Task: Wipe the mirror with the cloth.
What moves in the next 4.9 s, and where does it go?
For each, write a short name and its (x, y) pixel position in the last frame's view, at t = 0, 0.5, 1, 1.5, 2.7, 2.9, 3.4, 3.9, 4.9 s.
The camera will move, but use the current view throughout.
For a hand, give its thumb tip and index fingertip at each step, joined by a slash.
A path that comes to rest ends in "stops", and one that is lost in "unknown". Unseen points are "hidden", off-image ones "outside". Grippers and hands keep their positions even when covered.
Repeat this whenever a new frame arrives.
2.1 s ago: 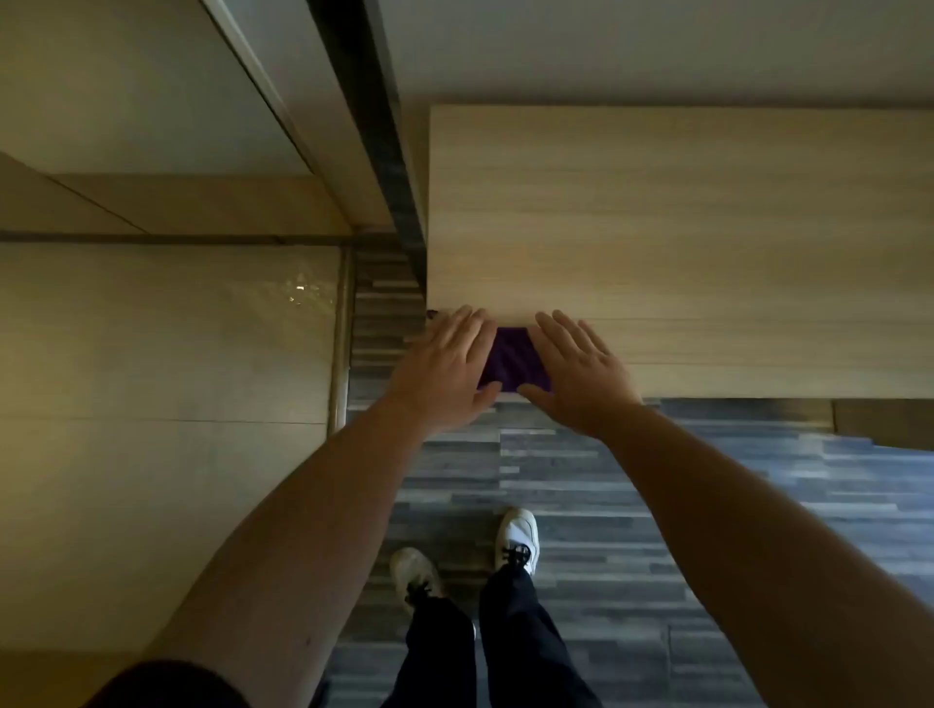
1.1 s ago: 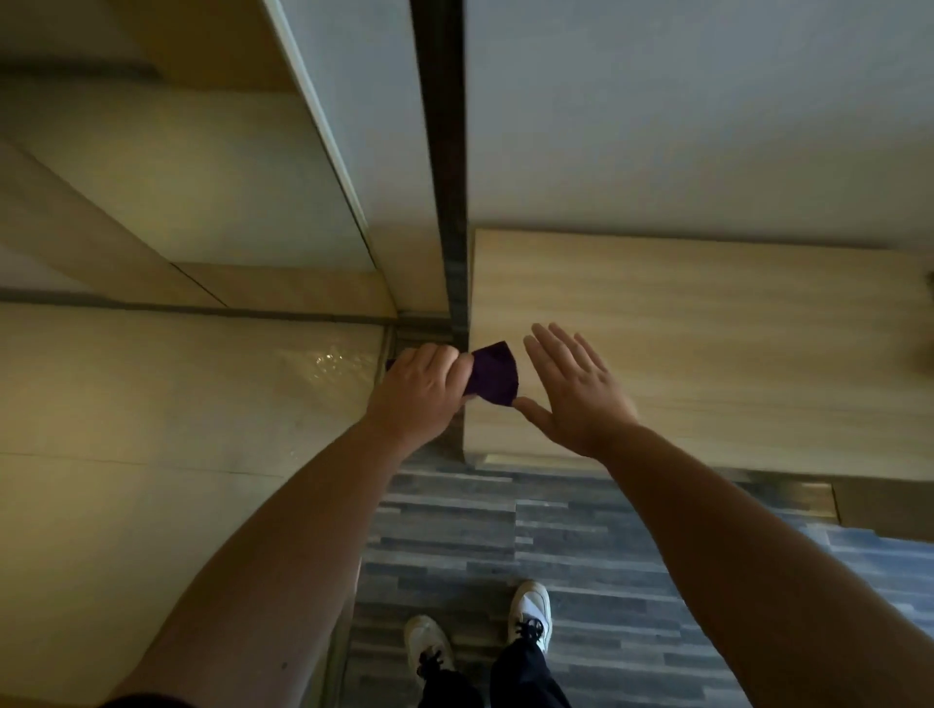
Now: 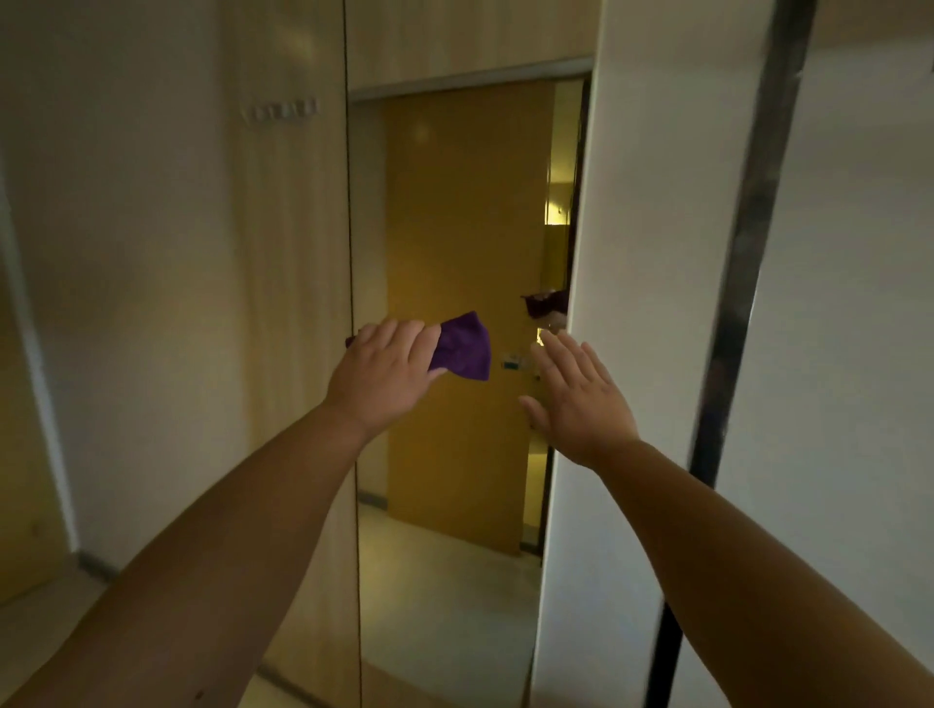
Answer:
purple cloth: (426, 349) (415, 293) (398, 231) (392, 178) (381, 272) (382, 268) (424, 73) (433, 184) (460, 120)
left hand: (441, 364)/(422, 328) (424, 305)/(415, 272) (405, 240)/(396, 215) (396, 184)/(388, 159) (390, 284)/(389, 260) (387, 267)/(388, 253) (426, 82)/(431, 50) (447, 199)/(446, 171) (463, 121)/(464, 98)
right hand: (520, 393)/(536, 350) (494, 313)/(507, 277) (479, 219)/(491, 187) (444, 191)/(461, 156) (449, 193)/(462, 165) (481, 184)/(490, 156) (508, 187)/(523, 158) (508, 185)/(523, 158) (539, 186)/(549, 153)

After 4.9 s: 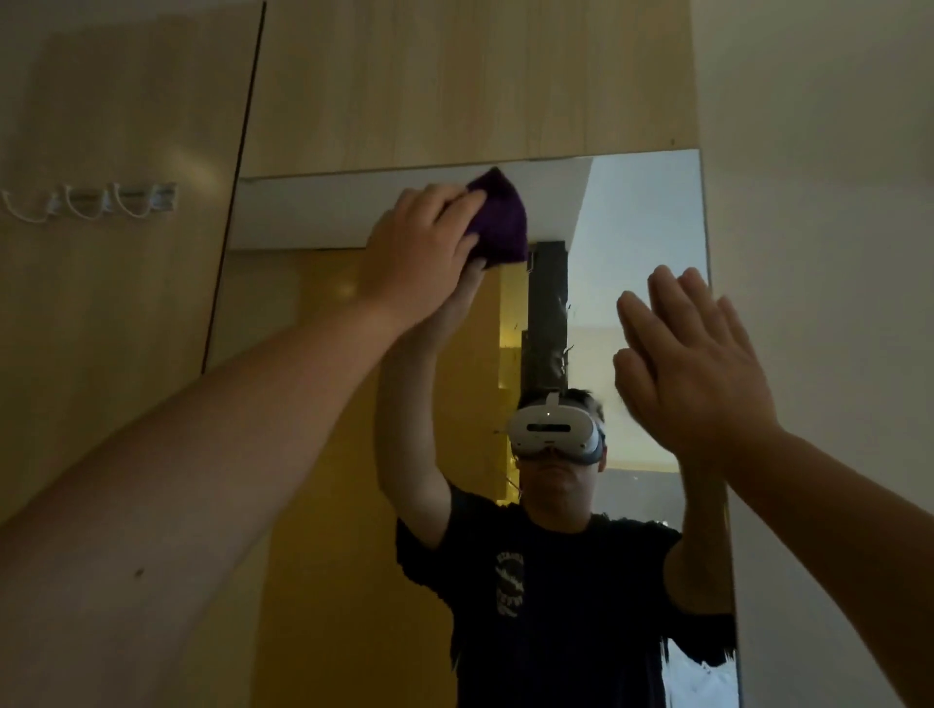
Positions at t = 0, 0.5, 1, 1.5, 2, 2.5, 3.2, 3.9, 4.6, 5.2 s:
purple cloth: (460, 226) (495, 243) (473, 497) (539, 276) (614, 159) (613, 442) (559, 566) (177, 556) (234, 551) (218, 695)
left hand: (466, 229)/(468, 193) (519, 265)/(519, 216) (502, 536)/(509, 478) (547, 279)/(547, 243) (648, 173)/(649, 124) (658, 485)/(656, 423) (568, 581)/(596, 540) (177, 564)/(203, 530) (261, 587)/(272, 526) (237, 689)/(254, 662)
right hand: (626, 350)/(633, 293) (628, 350)/(630, 296) (631, 348)/(633, 300) (740, 363)/(745, 318) (733, 371)/(743, 318) (735, 364)/(741, 317) (701, 417)/(694, 367) (433, 604)/(457, 531) (440, 592)/(459, 528) (452, 599)/(461, 530)

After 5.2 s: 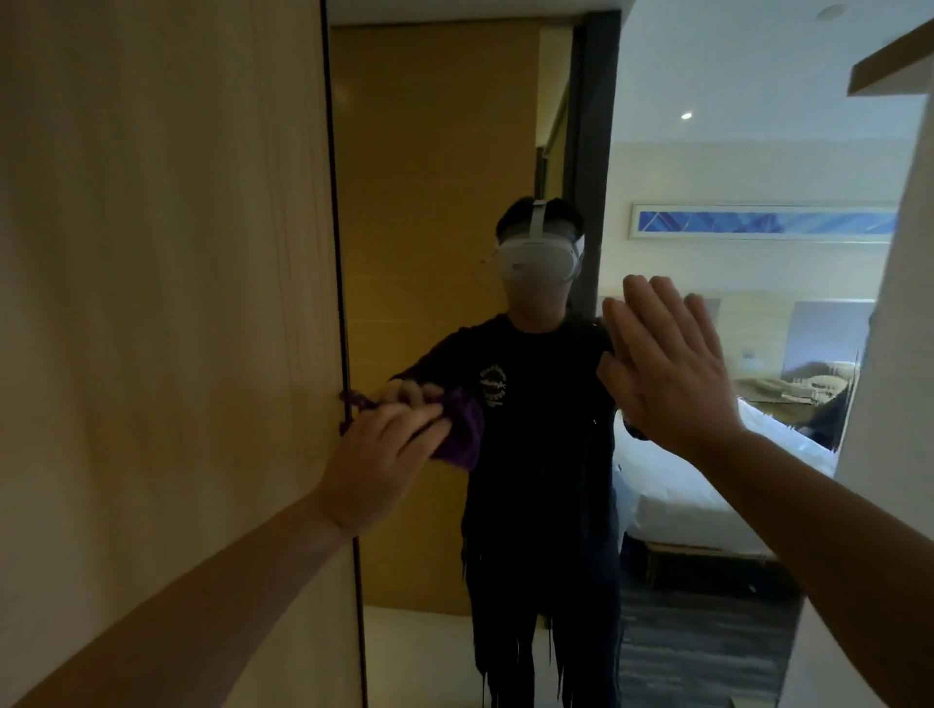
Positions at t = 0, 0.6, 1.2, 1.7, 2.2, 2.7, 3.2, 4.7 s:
purple cloth: (417, 431) (528, 213) (505, 467) (655, 156) (618, 379) (622, 440) (783, 110) (807, 328)
left hand: (427, 427)/(442, 408) (562, 244)/(554, 187) (517, 476)/(541, 451) (665, 179)/(685, 127) (648, 419)/(653, 364) (629, 442)/(649, 420) (802, 133)/(822, 70) (844, 360)/(855, 308)
right hand: (613, 352)/(624, 296) (678, 340)/(701, 285) (697, 341)/(707, 289) (750, 346)/(768, 287) (751, 345)/(773, 288) (783, 353)/(801, 292) (876, 337)/(902, 283) (884, 342)/(923, 281)

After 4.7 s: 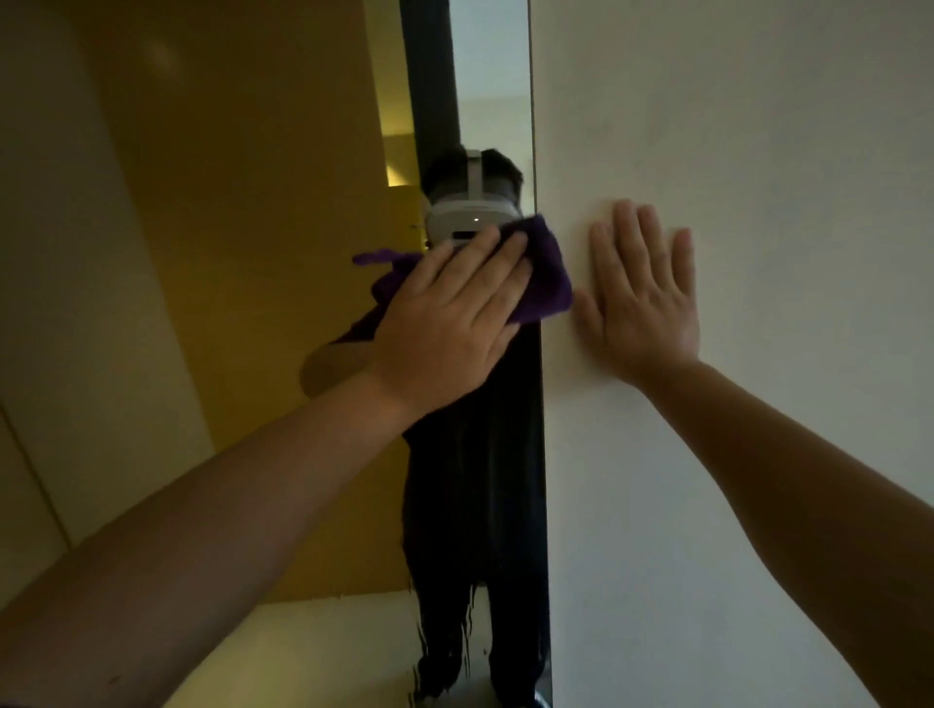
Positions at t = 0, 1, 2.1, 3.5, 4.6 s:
purple cloth: (476, 280) (220, 608) (153, 566) (210, 628) (305, 695)
left hand: (514, 310)/(517, 254) (222, 612)/(249, 582) (166, 580)/(165, 537) (217, 641)/(222, 594) (328, 707)/(328, 674)
right hand: (577, 284)/(605, 216) (384, 509)/(389, 434) (354, 599)/(375, 531) (441, 595)/(469, 537) (447, 601)/(467, 542)

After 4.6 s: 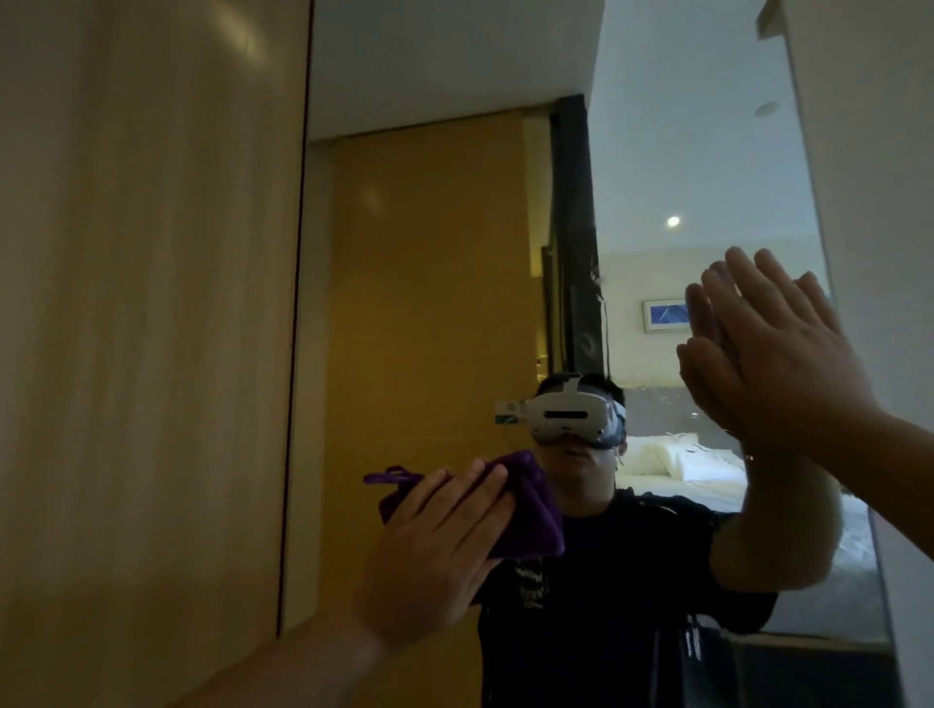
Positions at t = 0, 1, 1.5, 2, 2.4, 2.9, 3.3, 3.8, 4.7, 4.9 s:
purple cloth: (476, 512) (571, 323) (578, 498) (634, 209) (676, 293) (676, 507) (711, 160) (784, 471) (395, 488) (355, 560)
left hand: (503, 543)/(508, 487) (603, 355)/(596, 300) (614, 538)/(615, 476) (647, 216)/(645, 179) (715, 325)/(711, 270) (708, 509)/(711, 478) (746, 165)/(745, 128) (838, 521)/(843, 454) (390, 497)/(398, 464) (357, 567)/(365, 529)
right hand: (693, 339)/(710, 279) (738, 371)/(757, 304) (772, 352)/(803, 285) (875, 375)/(892, 312) (880, 377)/(898, 315) (875, 380)/(896, 316) (885, 377)/(895, 317) (887, 377)/(899, 319) (633, 577)/(623, 514) (541, 627)/(565, 538)

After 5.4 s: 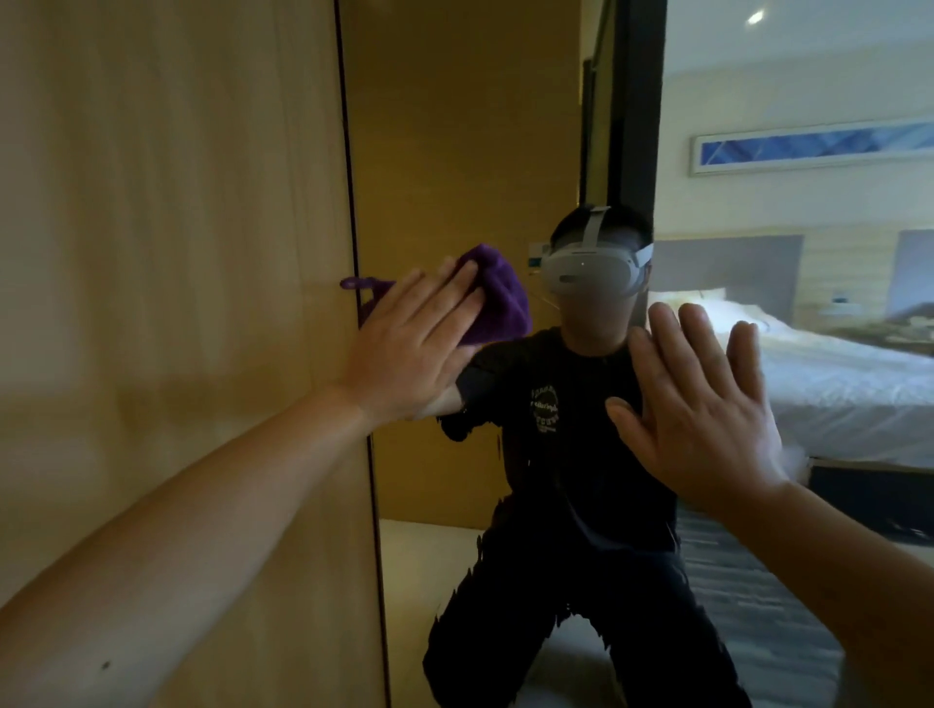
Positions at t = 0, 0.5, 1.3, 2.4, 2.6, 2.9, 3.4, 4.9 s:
purple cloth: (448, 302) (447, 557) (557, 250) (667, 149) (694, 163) (671, 405) (666, 559) (826, 603)
left hand: (472, 329)/(475, 283) (459, 574)/(476, 546) (591, 291)/(590, 226) (674, 170)/(699, 114) (740, 211)/(748, 136) (712, 452)/(731, 396) (696, 568)/(728, 544) (858, 653)/(901, 603)
right hand: (619, 394)/(652, 324) (622, 391)/(651, 324) (730, 395)/(759, 323) (810, 394)/(839, 328) (816, 393)/(846, 327) (813, 396)/(853, 325) (833, 395)/(851, 332) outside

